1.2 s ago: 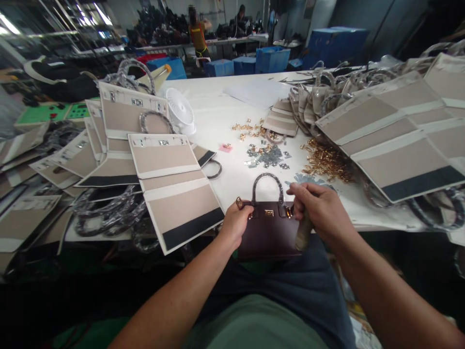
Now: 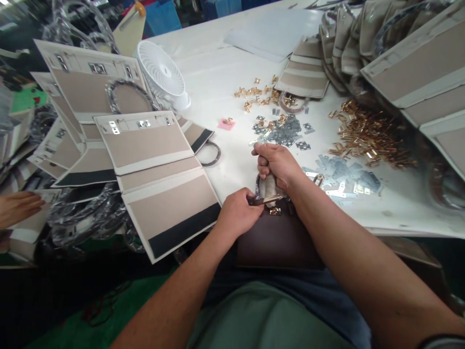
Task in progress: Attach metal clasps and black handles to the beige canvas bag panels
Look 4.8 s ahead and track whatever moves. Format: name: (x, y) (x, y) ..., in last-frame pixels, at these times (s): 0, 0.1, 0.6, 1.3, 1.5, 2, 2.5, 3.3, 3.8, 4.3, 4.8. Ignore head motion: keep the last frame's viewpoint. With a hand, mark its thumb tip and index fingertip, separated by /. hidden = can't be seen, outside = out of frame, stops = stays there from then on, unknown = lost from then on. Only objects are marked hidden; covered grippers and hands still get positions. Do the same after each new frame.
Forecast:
beige and burgundy bag panel with handles: (276, 235) (277, 235) (278, 237) (276, 267) (296, 279) hidden outside (317, 262) (329, 265) (323, 270) (315, 270)
hand tool with wrapped grip: (270, 186) (271, 187) (270, 188) hidden hidden hidden hidden hidden hidden hidden (321, 236)
left hand: (262, 205)/(257, 204) (262, 205)/(257, 204) (260, 204)/(257, 204) (271, 222)/(257, 224) (306, 326)/(280, 260) unknown
right hand: (252, 142)/(257, 152) (252, 143)/(256, 153) (250, 144)/(255, 155) (281, 272)/(284, 259) (274, 285)/(281, 249) unknown

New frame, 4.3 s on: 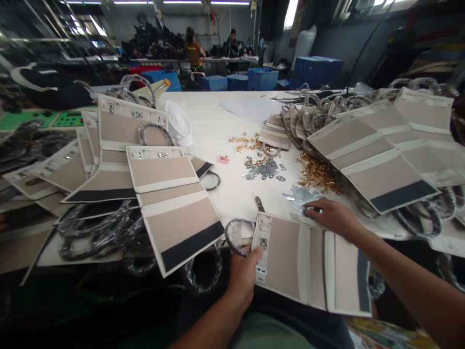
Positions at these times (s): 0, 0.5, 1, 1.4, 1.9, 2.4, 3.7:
beige and burgundy bag panel with handles: (310, 264) (305, 263) (295, 259) (305, 258) (302, 276) (300, 266) (314, 271)
hand tool with wrapped grip: hidden (304, 226) (274, 231) (269, 227) (243, 234) hidden hidden
left hand: (264, 249)/(266, 246) (263, 247)/(265, 248) (263, 246)/(267, 250) (263, 247)/(266, 251) (262, 252)/(264, 252) (263, 251)/(267, 253) (247, 276)/(240, 250)
right hand: (307, 210)/(305, 208) (301, 194)/(298, 198) (294, 212)/(287, 223) (261, 213)/(268, 231) (222, 222)/(239, 236) unknown

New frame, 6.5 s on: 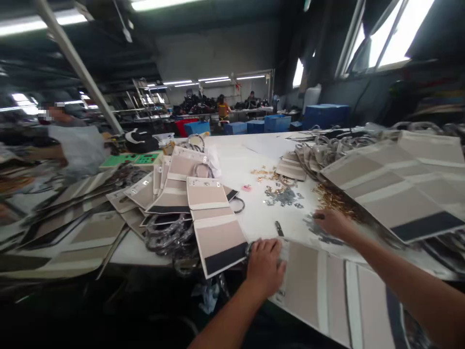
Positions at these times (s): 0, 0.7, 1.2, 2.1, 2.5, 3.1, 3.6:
beige and burgundy bag panel with handles: (334, 296) (330, 296) (329, 294) (328, 288) (320, 278) stops
hand tool with wrapped grip: hidden (320, 266) (315, 253) (306, 227) (294, 227) (280, 216) (280, 220)
small silver backing plate: (315, 216) (282, 243) (282, 239) (286, 242) (284, 242) hidden hidden
left hand: (287, 263)/(283, 242) (285, 260)/(281, 240) (279, 241)/(276, 232) (284, 240)/(281, 239) stops
right hand: (315, 218)/(315, 216) (286, 242)/(283, 245) (289, 242)/(290, 244) (318, 203)/(320, 219) (306, 212)/(308, 226) (271, 203)/(281, 218) (271, 211)/(281, 225)

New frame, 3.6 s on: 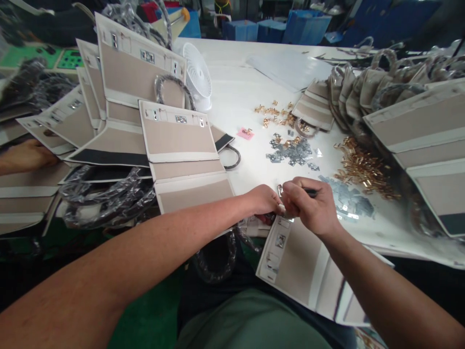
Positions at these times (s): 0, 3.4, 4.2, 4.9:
beige and burgundy bag panel with handles: (322, 273) (154, 113) (118, 114) (106, 125)
hand tool with wrapped grip: (296, 201) hidden (232, 157) hidden
beige and burgundy bag panel with handles: (429, 155) (429, 155) (429, 155) (407, 171)
right hand: (285, 184)/(295, 208) outside (178, 121)/(181, 122) (442, 133)/(454, 131)

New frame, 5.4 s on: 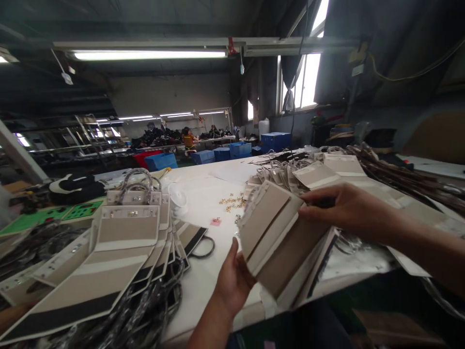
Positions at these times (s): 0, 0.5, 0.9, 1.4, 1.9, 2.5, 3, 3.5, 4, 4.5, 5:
hand tool with wrapped grip: hidden outside outside outside hidden hidden hidden (353, 330) hidden hidden hidden
beige and burgundy bag panel with handles: (283, 242) outside outside (257, 344) (255, 308) (255, 329) (266, 331) (274, 335) (268, 331) (249, 342) outside
left hand: (238, 239)/(256, 245) (180, 276)/(185, 242) (254, 288)/(253, 264) (269, 281)/(269, 266) (266, 272)/(268, 265) (256, 278)/(256, 271) (255, 289)/(253, 279) (261, 292)/(259, 283) (261, 275)/(261, 265) (265, 280)/(267, 271) (268, 281)/(270, 272)
right hand: (298, 214)/(295, 204) outside outside/(283, 322) outside/(295, 327) outside/(280, 319) outside/(279, 333) outside/(282, 347) outside outside (299, 348)/outside (280, 290)/(274, 282)

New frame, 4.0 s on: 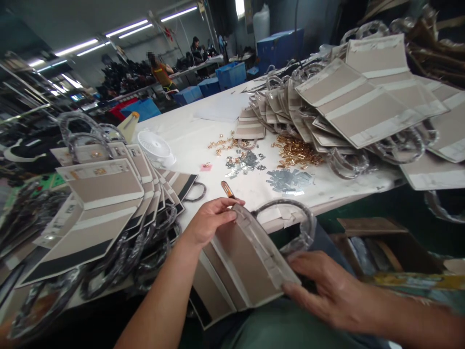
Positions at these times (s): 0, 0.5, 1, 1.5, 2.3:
beige and burgundy bag panel with handles: (236, 267) (231, 264) (233, 265) (226, 264) (227, 265)
left hand: (238, 215)/(239, 205) (249, 214)/(253, 206) (253, 214)/(256, 206) (250, 237)/(248, 218) (250, 234)/(248, 217)
right hand: (284, 286)/(280, 288) (272, 267)/(264, 273) (263, 220)/(258, 214) stops

